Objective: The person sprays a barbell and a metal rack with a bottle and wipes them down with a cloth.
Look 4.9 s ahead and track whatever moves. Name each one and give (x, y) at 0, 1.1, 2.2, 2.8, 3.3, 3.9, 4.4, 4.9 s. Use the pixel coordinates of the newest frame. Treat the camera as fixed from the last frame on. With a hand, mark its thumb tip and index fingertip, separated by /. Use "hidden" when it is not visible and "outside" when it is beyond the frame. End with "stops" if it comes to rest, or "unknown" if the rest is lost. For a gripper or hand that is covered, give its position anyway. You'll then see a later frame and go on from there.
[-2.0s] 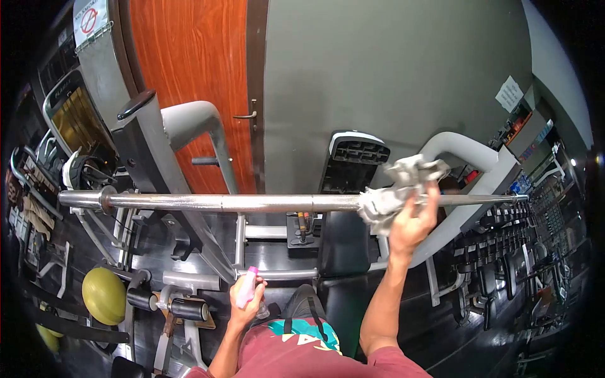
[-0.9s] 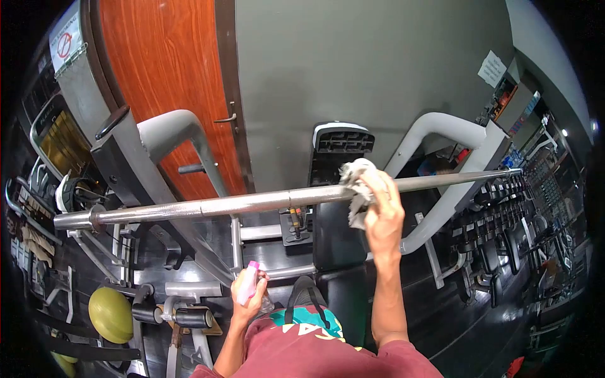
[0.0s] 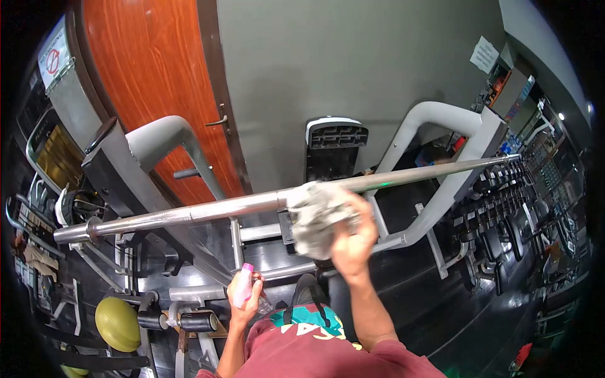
off-white cleaning cloth: (318, 218) (325, 173) (361, 200) (273, 247) (363, 200) (266, 248) (342, 187) (261, 193)
spray bottle with pink nozzle: (245, 286) (249, 298) (237, 297) stops
left hand: (258, 281)/(257, 277) (262, 291)/(260, 286) (250, 291)/(248, 286) stops
right hand: (334, 214)/(339, 195) (334, 167)/(332, 161) (376, 196)/(381, 185) (290, 234)/(287, 222) (354, 214)/(353, 195) (287, 264)/(274, 257) (345, 203)/(349, 174) (273, 222)/(250, 202)

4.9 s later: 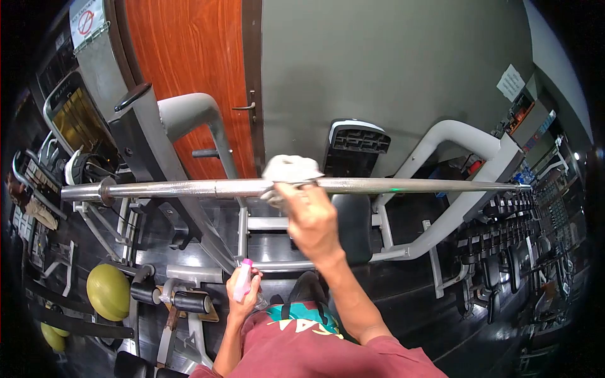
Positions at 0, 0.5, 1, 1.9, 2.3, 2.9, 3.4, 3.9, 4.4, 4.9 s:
off-white cleaning cloth: (291, 178) (426, 184) (326, 212) (374, 215) (370, 188) (383, 190) (322, 213) (321, 206) (388, 183) (385, 178)
spray bottle with pink nozzle: (244, 282) (251, 278) (253, 279) (261, 273) (259, 264) (248, 276) (233, 277) (241, 268) (248, 268) (234, 275)
left hand: (258, 275)/(255, 272) (265, 273)/(263, 268) (267, 273)/(264, 269) (276, 271)/(274, 265) (275, 263)/(275, 256) (264, 274)/(262, 268) (250, 273)/(247, 268) (255, 265)/(252, 259) (262, 265)/(261, 259) (250, 270)/(247, 264)
right hand: (297, 208)/(280, 184) (423, 192)/(436, 172) (337, 227)/(334, 200) (393, 222)/(403, 196) (361, 206)/(365, 189) (398, 197)/(391, 183) (346, 206)/(334, 198) (346, 207)/(335, 196) (397, 191)/(391, 168) (394, 188)/(386, 171)

